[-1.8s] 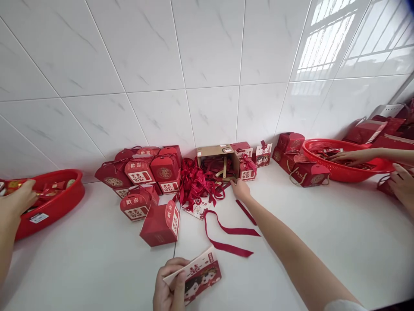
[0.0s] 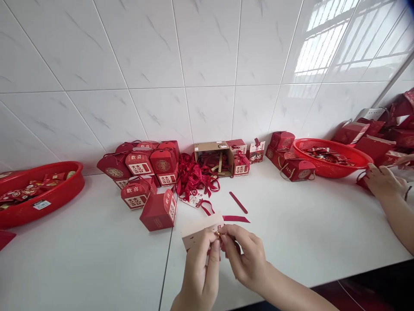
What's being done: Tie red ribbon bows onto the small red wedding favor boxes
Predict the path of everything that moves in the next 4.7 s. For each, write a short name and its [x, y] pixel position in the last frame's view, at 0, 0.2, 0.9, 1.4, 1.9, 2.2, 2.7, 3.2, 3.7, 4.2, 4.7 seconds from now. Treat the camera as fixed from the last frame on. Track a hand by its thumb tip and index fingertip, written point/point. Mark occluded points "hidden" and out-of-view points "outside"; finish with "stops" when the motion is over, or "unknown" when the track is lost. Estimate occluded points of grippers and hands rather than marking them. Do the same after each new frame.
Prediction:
favor box with cartoon couple: [202, 235] [205, 227] [204, 239] [208, 244] [209, 242] [211, 245] [224, 241] [232, 253] [235, 251] [230, 261] [230, 262]
dark red leather strap: [224, 244] [237, 265] [218, 277] [205, 252] [206, 249] [210, 245] [200, 244] [220, 262] [221, 258] [217, 261] [214, 262]
left hand: [216, 242]/[226, 250] [217, 246]/[227, 254] [197, 251]/[185, 240] [204, 236]/[204, 243] [204, 238]/[206, 243] [211, 246]/[204, 243] [190, 253]/[195, 253] [212, 254]/[228, 245] [227, 252]/[232, 248] [226, 253]/[230, 258] [223, 252]/[227, 258]
right hand: [225, 239]/[216, 237] [228, 243]/[221, 240] [225, 264]/[227, 260] [210, 241]/[210, 239] [211, 238]/[209, 240] [212, 238]/[219, 226] [223, 237]/[232, 233] [228, 268]/[239, 260] [232, 261]/[242, 257] [233, 270]/[241, 261] [228, 270]/[237, 261]

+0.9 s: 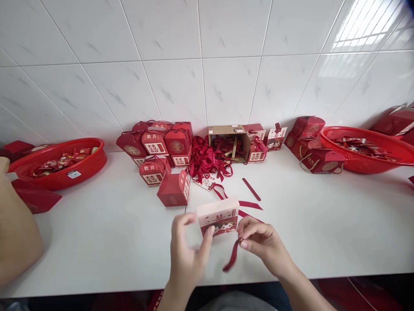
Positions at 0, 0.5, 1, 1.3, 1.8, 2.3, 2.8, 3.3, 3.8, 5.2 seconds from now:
favor box with cartoon couple: [219, 219] [221, 224] [222, 222] [224, 225] [239, 223] [252, 236] [257, 235] [252, 244] [251, 244] [247, 236]
dark red leather strap: [233, 256] [217, 231] [218, 228] [222, 224] [215, 223] [243, 242] [246, 239] [241, 242] [237, 242] [239, 237]
left hand: [211, 229]/[200, 218] [218, 216]/[218, 223] [218, 219]/[219, 223] [224, 226]/[218, 223] [205, 231]/[210, 232] [229, 235]/[246, 229] [244, 234]/[249, 232] [244, 236]/[246, 241] [241, 235]/[243, 240] [240, 241]/[245, 236]
right hand: [241, 245]/[242, 241] [224, 222]/[224, 220] [225, 220]/[223, 221] [226, 219]/[233, 209] [238, 219]/[247, 217] [245, 250]/[256, 244] [248, 244]/[260, 241] [249, 252]/[258, 245] [244, 251]/[254, 244] [244, 240]/[255, 240]

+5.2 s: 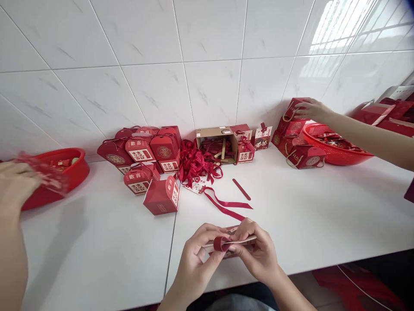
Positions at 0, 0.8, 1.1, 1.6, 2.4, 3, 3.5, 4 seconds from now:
favor box with cartoon couple: [230, 241] [237, 228] [269, 196] hidden hidden [256, 131] [259, 133] [259, 133]
dark red leather strap: [221, 244] [232, 222] [242, 175] hidden hidden [259, 130] stops
dark red leather strap: [241, 189] [241, 189] [241, 189] [241, 189] [241, 189] [241, 189] [241, 189] [224, 172]
left hand: [226, 247]/[231, 241] [234, 223]/[235, 228] [248, 183]/[245, 182] [253, 185]/[246, 173] [250, 190]/[251, 176] [250, 191]/[250, 177] [250, 191]/[251, 177] [240, 175]/[240, 168]
right hand: [231, 245]/[242, 243] [237, 229]/[246, 222] [267, 216]/[271, 195] unknown

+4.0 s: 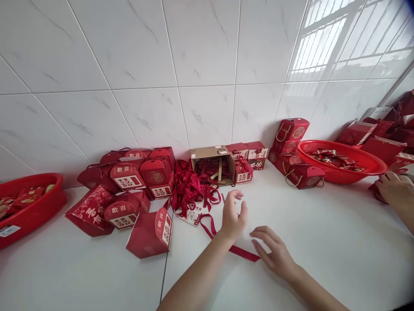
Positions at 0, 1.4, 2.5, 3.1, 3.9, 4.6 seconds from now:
red favor box with rounded flaps: [150, 234] [176, 234] [205, 252] [206, 252] [203, 259] [205, 265]
red satin ribbon: [223, 241] [285, 269] [230, 263] [232, 262] [224, 282] [227, 292]
dark red leather strap: [224, 199] [209, 227] stops
left hand: [243, 204]/[243, 195] [165, 236]/[160, 227] [196, 261]/[202, 252] [197, 261]/[204, 253] [192, 241]/[197, 246] [172, 256]/[173, 255]
right hand: [255, 241]/[249, 233] [280, 244]/[278, 241] [228, 262]/[226, 266] [234, 263]/[232, 267] [206, 251]/[203, 236] [191, 237]/[196, 251]

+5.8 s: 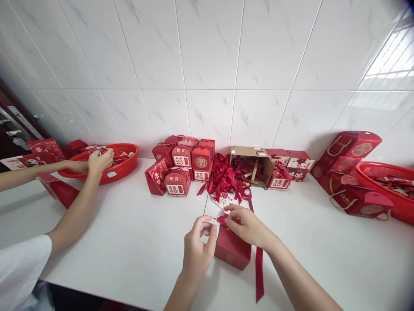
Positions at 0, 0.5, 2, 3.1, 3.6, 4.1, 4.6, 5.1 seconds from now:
red satin ribbon: [259, 261] [258, 252] [235, 231] [239, 229] [234, 238] [233, 234] [231, 234] [257, 233]
left hand: [216, 227]/[214, 223] [199, 220]/[195, 231] [199, 239]/[193, 239] [222, 231]/[224, 225] [205, 231]/[205, 225] [209, 249]/[210, 269] [189, 235]/[194, 231] [180, 202]/[181, 199]
right hand: [226, 221]/[231, 233] [227, 226]/[226, 224] [260, 237]/[256, 243] [251, 229]/[253, 239] [261, 234]/[263, 242] [268, 237]/[265, 242] [270, 240]/[268, 244] [295, 214]/[287, 213]

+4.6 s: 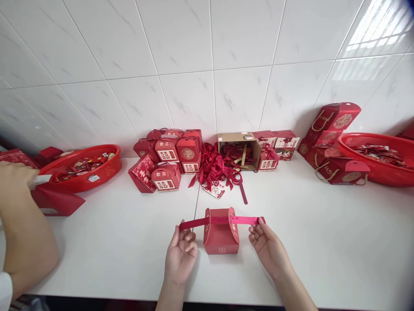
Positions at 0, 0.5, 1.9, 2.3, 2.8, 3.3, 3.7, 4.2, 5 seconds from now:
red favor box with rounded flaps: [221, 232] [221, 236] [230, 240] [229, 230] [229, 232] [232, 243] [234, 246] [228, 241] [248, 243]
red satin ribbon: [221, 220] [240, 217] [228, 198] [229, 222] [227, 223] [231, 226] [233, 231] [227, 230] [240, 233]
left hand: [181, 227]/[184, 224] [156, 198]/[159, 195] [222, 196]/[224, 184] [183, 227]/[184, 224] [208, 219]/[211, 233] [222, 229]/[228, 234] [225, 237]/[238, 233] [207, 220]/[212, 224] [224, 240]/[228, 225]
right hand: [259, 220]/[257, 223] [276, 193]/[270, 192] [246, 202]/[230, 198] [288, 225]/[285, 228] [248, 225]/[246, 213] [245, 223]/[247, 232] [237, 240]/[236, 242] [244, 242]/[246, 246] [257, 278]/[245, 220]

